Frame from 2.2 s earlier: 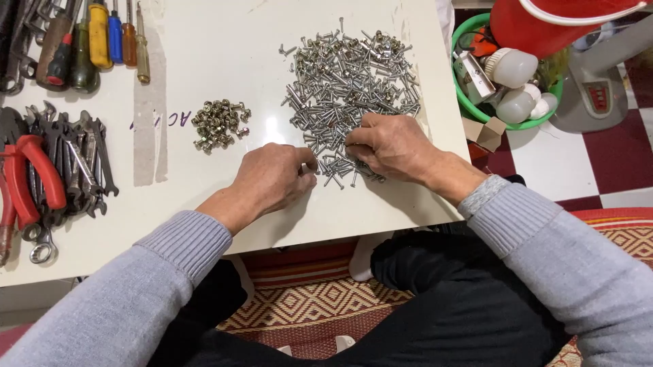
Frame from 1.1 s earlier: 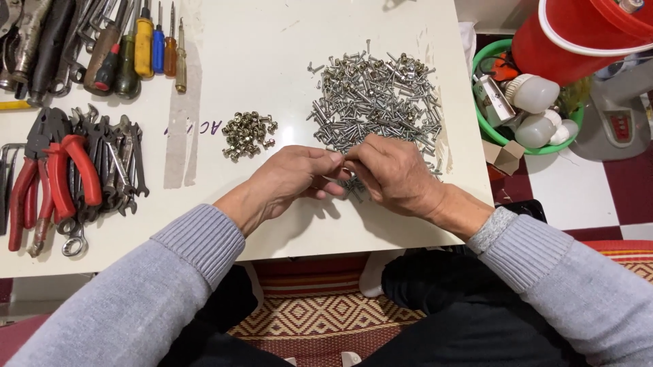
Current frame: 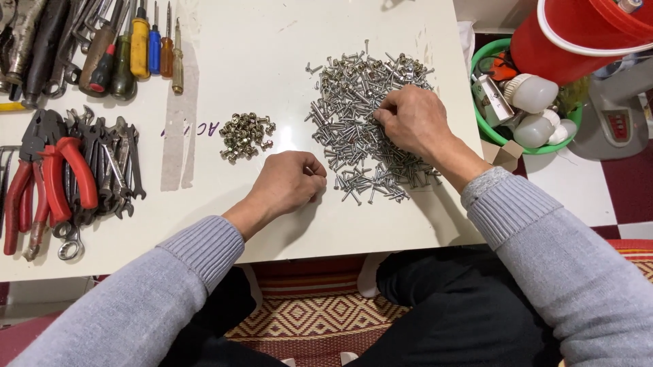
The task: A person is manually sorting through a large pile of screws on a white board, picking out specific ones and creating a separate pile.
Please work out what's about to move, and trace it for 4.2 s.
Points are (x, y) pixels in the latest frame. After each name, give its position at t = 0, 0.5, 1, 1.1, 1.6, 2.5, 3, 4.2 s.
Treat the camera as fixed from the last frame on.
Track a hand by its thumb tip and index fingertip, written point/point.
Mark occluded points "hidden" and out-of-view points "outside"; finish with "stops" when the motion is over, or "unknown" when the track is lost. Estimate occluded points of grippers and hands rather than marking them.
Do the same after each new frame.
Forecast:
short brass screw: hidden (374, 120) (366, 117) (345, 127) (323, 142) (228, 118) hidden hidden
left hand: (318, 184)/(322, 181) (323, 183)/(328, 179) (332, 146)/(331, 146) (328, 133)/(329, 136) (321, 149)/(322, 139) (222, 125)/(224, 111) (227, 121)/(225, 111) (335, 161)/(335, 142)
right hand: (382, 110)/(381, 112) (378, 120)/(378, 119) (369, 118)/(369, 115) (354, 130)/(352, 126) (328, 145)/(326, 142) (398, 136)/(395, 123) (397, 148)/(385, 145) (421, 130)/(411, 114)

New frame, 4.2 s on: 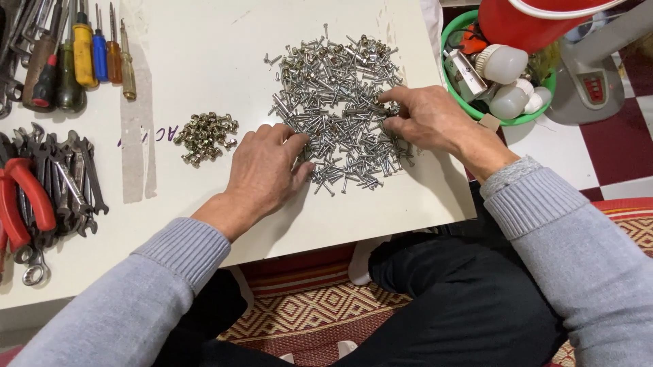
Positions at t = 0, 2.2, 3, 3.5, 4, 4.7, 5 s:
short brass screw: hidden (376, 98) (323, 132) (302, 145) hidden hidden hidden
right hand: (389, 121)/(377, 105) (379, 107)/(380, 98) (330, 136)/(319, 107) (300, 152)/(287, 122) (379, 82)/(376, 71) (381, 103)/(366, 95) (382, 105)/(375, 100)

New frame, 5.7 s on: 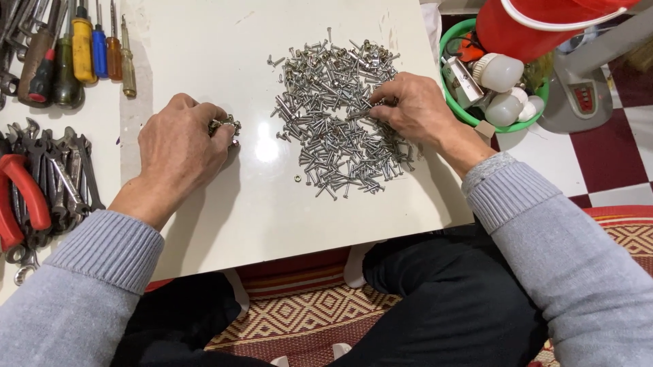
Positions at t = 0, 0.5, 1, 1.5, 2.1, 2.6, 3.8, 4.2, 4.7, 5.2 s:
small rusty metal piece: hidden hidden hidden hidden hidden hidden hidden hidden (395, 95) (423, 107)
left hand: (219, 126)/(217, 118) (229, 128)/(225, 119) (295, 173)/(297, 158) (299, 175)/(304, 166) (302, 175)/(308, 167) (304, 178)/(309, 170) (306, 180)/(307, 172) (306, 182)/(306, 173) (310, 180)/(314, 168) (303, 183)/(308, 168)
right hand: (372, 111)/(369, 102) (405, 146)/(393, 136) (390, 132)/(395, 119) (403, 147)/(399, 139) (385, 131)/(377, 125) (359, 129)/(348, 124) (345, 122)/(342, 121) (346, 122)/(342, 126) (397, 95)/(400, 95) (431, 103)/(428, 96)

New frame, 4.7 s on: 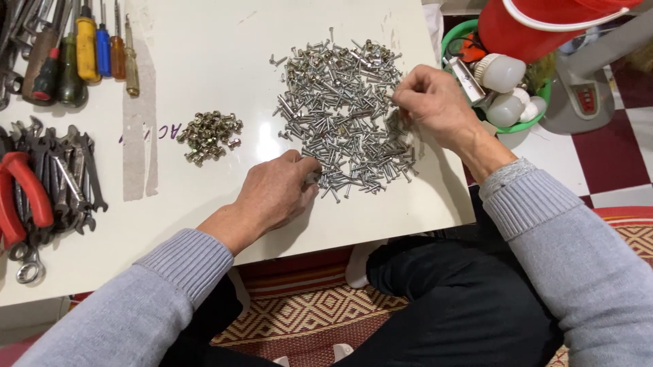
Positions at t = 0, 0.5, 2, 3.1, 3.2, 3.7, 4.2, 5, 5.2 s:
small rusty metal piece: (394, 99) (422, 110) hidden hidden hidden (430, 127) stops
left hand: (311, 184)/(314, 171) (304, 186)/(308, 172) (303, 187)/(308, 171) (303, 191)/(306, 173) (303, 190)/(304, 174) (302, 182)/(297, 152) (307, 177)/(308, 146) (280, 142)/(298, 120) (292, 147)/(312, 132)
right hand: (396, 99)/(398, 99) (429, 107)/(426, 100) (395, 146)/(393, 136) (361, 136)/(351, 125) (353, 138)/(341, 124) (343, 147)/(332, 131) (344, 126)/(341, 112) (338, 124)/(329, 110) (341, 122)/(332, 114)

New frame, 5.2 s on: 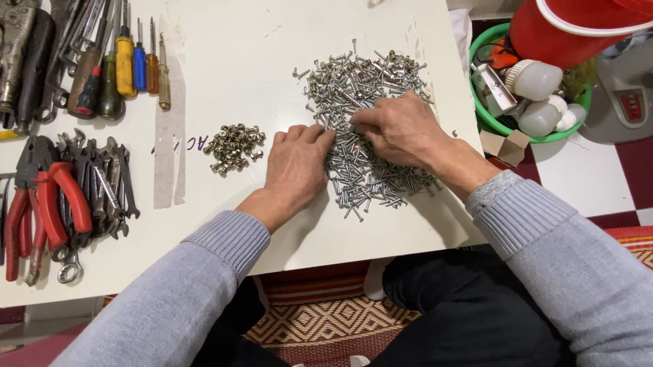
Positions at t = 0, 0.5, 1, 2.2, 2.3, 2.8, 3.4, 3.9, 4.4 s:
short brass screw: hidden hidden hidden hidden hidden hidden (332, 107) (303, 127) hidden
left hand: (311, 153)/(332, 137) (301, 146)/(309, 141) (318, 182)/(320, 178) (316, 192)/(323, 188) (317, 193)/(322, 189) (315, 184)/(315, 182) (307, 141)/(301, 119) (298, 129)/(293, 126) (238, 141)/(239, 133)
right hand: (362, 128)/(352, 119) (359, 107)/(354, 101) (353, 111)/(352, 109) (338, 94)/(335, 85) (334, 96)/(335, 86) (348, 100)/(347, 99) (335, 113)/(333, 82) (311, 127)/(298, 90) (338, 86)/(334, 79)

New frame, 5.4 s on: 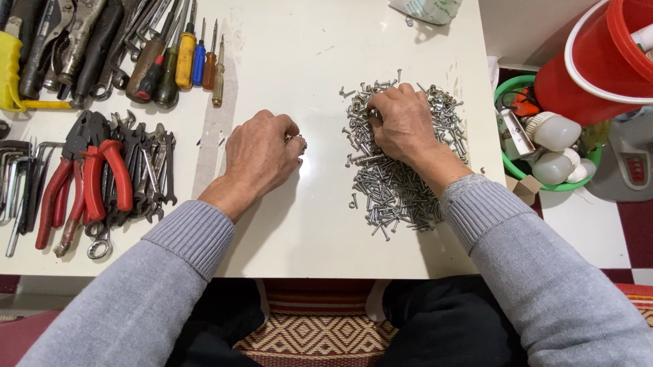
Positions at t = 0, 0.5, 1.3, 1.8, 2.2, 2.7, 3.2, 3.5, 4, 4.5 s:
short brass screw: hidden hidden hidden (368, 112) (329, 127) hidden hidden hidden hidden hidden
short brass screw: hidden hidden hidden hidden hidden hidden hidden hidden (352, 108) (321, 136)
left hand: (292, 141)/(290, 133) (298, 142)/(295, 134) (303, 145)/(299, 138) (311, 137)/(308, 132) (327, 126)/(324, 123) (284, 137)/(286, 130) (273, 139)/(277, 133) (265, 115)/(266, 108) (279, 109)/(281, 105) (325, 137)/(316, 132)
right hand: (372, 116)/(370, 111) (372, 122)/(367, 114) (370, 120)/(370, 117) (370, 111)/(368, 110) (332, 130)/(333, 113) (376, 106)/(369, 99) (359, 109)/(356, 101) (362, 112)/(359, 107) (356, 111)/(355, 103) (318, 138)/(318, 127)

